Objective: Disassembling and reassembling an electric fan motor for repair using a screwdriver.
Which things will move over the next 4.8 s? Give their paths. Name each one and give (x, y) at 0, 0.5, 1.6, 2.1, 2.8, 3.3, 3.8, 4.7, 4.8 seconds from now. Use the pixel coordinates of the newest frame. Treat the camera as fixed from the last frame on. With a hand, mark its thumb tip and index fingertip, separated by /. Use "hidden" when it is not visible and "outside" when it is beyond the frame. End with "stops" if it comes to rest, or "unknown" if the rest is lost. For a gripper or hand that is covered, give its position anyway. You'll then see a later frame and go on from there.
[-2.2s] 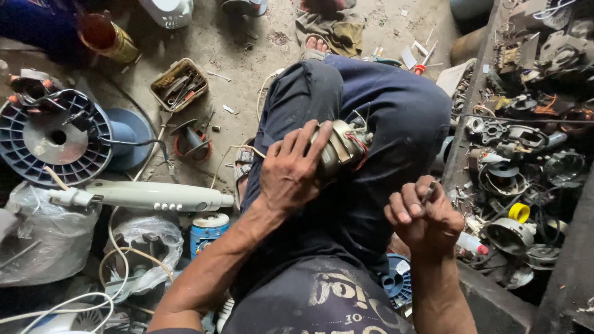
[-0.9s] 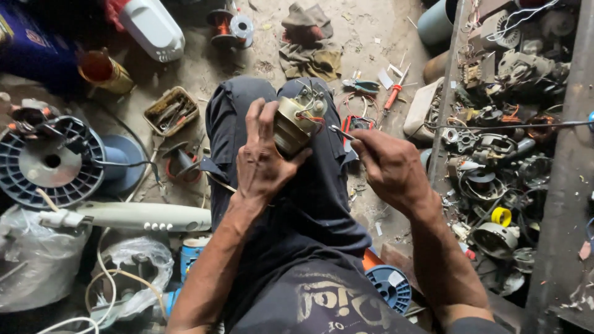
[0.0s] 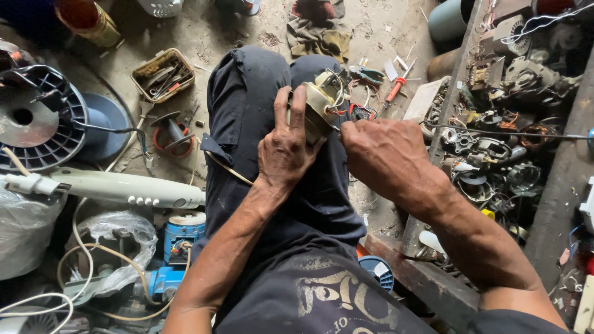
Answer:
fan motor body with copper stator: (316, 107) (323, 106) (306, 95) (323, 110) (337, 124) (284, 129) (265, 143) (311, 138) (327, 129)
motor end cover with rotor and shaft: hidden hidden hidden hidden (352, 137) (302, 142) (290, 155) (333, 154) (346, 144)
small metal wrench: (337, 129) (340, 135) (370, 125) hidden hidden hidden hidden hidden hidden
left hand: (321, 139)/(302, 88) (316, 141)/(306, 90) (339, 118)/(290, 85) (326, 148)/(319, 157) (322, 148)/(332, 141) (270, 147)/(277, 150) (253, 173)/(262, 169) (291, 160)/(302, 154) (303, 147)/(316, 142)
right hand: (362, 141)/(357, 144) (352, 152)/(358, 153) (363, 126)/(350, 129) (346, 85)/(344, 93) (576, 240)/(583, 229) (339, 173)/(335, 171) (310, 162)/(310, 166) (409, 146)/(404, 143) (413, 141)/(412, 139)

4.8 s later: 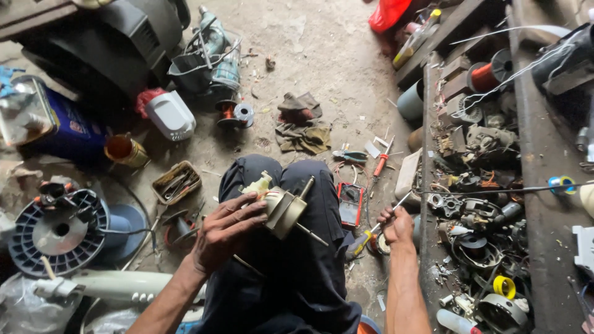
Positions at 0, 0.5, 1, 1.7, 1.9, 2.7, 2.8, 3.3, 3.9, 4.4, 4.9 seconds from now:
fan motor body with copper stator: (274, 206) (282, 193) (281, 194) (282, 196) (282, 194) (282, 195) (282, 194) (291, 193) stops
motor end cover with rotor and shaft: (291, 216) (299, 201) (299, 201) (300, 202) (300, 201) (300, 202) (300, 201) (308, 201) stops
long screwdriver with yellow and black handle: (379, 225) (361, 227) (348, 254) (351, 251) (352, 250) (352, 250) (349, 259) (356, 254) (363, 253) (364, 258) (365, 263)
left hand: (254, 223)/(268, 218) (267, 207)/(278, 204) (269, 211)/(281, 208) (271, 210)/(281, 208) (271, 209)/(281, 207) (273, 210)/(281, 208) (273, 209)/(281, 207) (281, 207)/(291, 207) stops
right hand: (397, 204)/(395, 202) (359, 238)/(362, 226) (353, 250)/(350, 250) (353, 247)/(352, 246) (354, 247)/(355, 245) (351, 248)/(351, 244) (350, 259)/(344, 263) (346, 247)/(345, 239) (341, 240)/(342, 242) (333, 234)/(330, 236) (320, 233)/(325, 230)

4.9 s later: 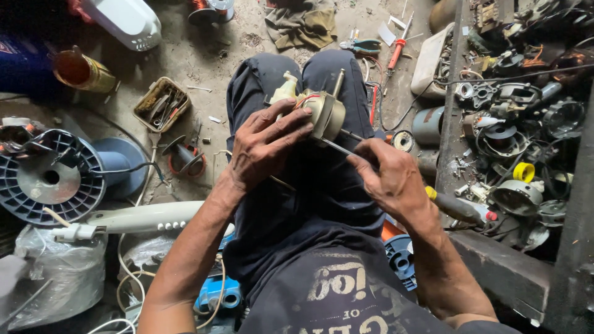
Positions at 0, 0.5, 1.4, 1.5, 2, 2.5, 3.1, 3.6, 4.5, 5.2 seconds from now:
fan motor body with copper stator: (311, 111) (313, 113) (310, 115) (310, 116) (308, 112) (304, 118) (313, 129) (295, 122) (333, 186) (342, 195)
motor end cover with rotor and shaft: (334, 120) (335, 120) (333, 122) (333, 122) (332, 113) (329, 117) (332, 142) (320, 136) (369, 180) (382, 187)
long screwdriver with yellow and black handle: (399, 178) (400, 186) (320, 224) stops
small motor screw: hidden hidden (325, 144) (332, 144) (308, 136) (315, 133) (458, 187) (388, 133) hidden hidden
left hand: (302, 134)/(314, 127) (297, 136)/(311, 130) (301, 136)/(310, 133) (304, 138)/(309, 132) (305, 136)/(308, 129) (317, 149)/(310, 115) (300, 157)/(337, 113) (285, 155)/(313, 114) (350, 219)/(345, 170) (367, 226)/(352, 172)
right hand: (351, 156)/(356, 151) (344, 164)/(351, 160) (326, 145)/(328, 142) (335, 146)/(338, 140) (312, 135)/(314, 128) (323, 128)/(322, 132) (466, 195)/(456, 196) (395, 140)/(395, 135) (360, 208)/(374, 164) (384, 207)/(394, 176)

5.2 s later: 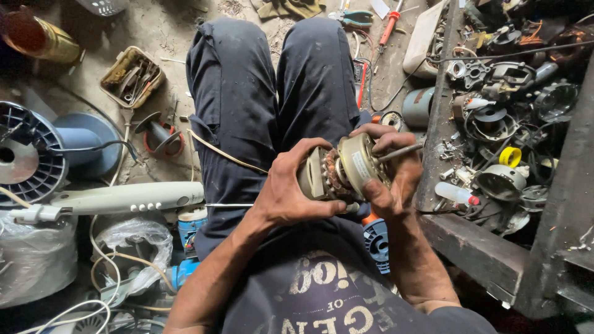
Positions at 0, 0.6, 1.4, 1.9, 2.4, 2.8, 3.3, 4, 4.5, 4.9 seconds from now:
fan motor body with copper stator: (320, 173) (313, 185) (295, 176) (295, 185) (300, 190) (299, 193) (294, 192) (293, 193) (290, 192) (288, 191)
motor end cover with rotor and shaft: (362, 164) (355, 178) (403, 196) (432, 173) (421, 166) (388, 153) hidden hidden hidden hidden
left hand: (345, 207)/(331, 148) (326, 211)/(320, 156) (302, 204)/(304, 147) (285, 218)/(296, 154) (286, 219)/(303, 159) (267, 176)/(322, 162) (270, 163)/(325, 172) (272, 162)/(327, 174) (269, 160)/(321, 174) (272, 160)/(321, 174)
right hand: (363, 186)/(376, 153) (387, 181)/(376, 165) (435, 205)/(430, 201) (455, 186)/(447, 192) (441, 181)/(433, 184) (399, 165)/(403, 179) (363, 173)/(363, 185) (359, 176)/(354, 183) (357, 173)/(357, 179) (358, 164)/(356, 171)

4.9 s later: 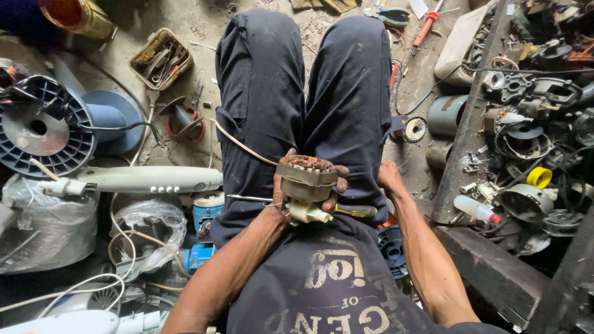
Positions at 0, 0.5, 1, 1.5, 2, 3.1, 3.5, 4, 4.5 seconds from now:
fan motor body with copper stator: (305, 183) (302, 181) (299, 180) (296, 180) (321, 180) (345, 194) (343, 206) (343, 215) (326, 217)
left hand: (292, 149)/(341, 169) (290, 148)/(344, 169) (288, 148)/(344, 167) (286, 146)/(341, 162) (297, 155)/(344, 154) (346, 226)/(351, 164) (339, 239)/(352, 178) (332, 246)/(349, 192) (325, 233)/(347, 203)
right hand: (374, 163)/(371, 170) (392, 160)/(391, 166) (402, 162)/(402, 172) (402, 165)/(397, 155) (386, 163)/(380, 167) (349, 222)/(353, 170) (349, 236)/(351, 182) (347, 241)/(348, 191) (378, 225)/(375, 192)

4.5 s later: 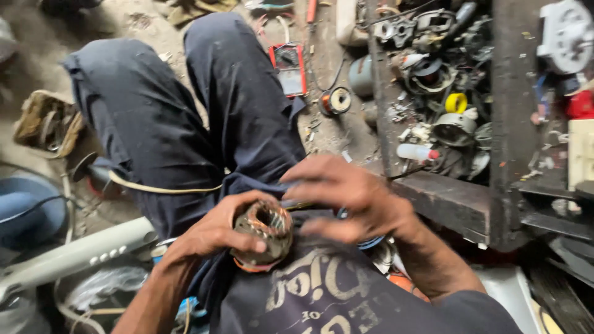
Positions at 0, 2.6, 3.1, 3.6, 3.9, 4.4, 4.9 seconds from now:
fan motor body with copper stator: (263, 232) outside outside outside (60, 116) (21, 107) (83, 58)
red-handled scissors: hidden hidden (324, 103) (197, 118) (213, 117) (221, 163) (230, 216)
left hand: (264, 250)/(281, 207) outside outside (31, 156)/outside (101, 165)/(46, 52) outside (76, 71)/outside

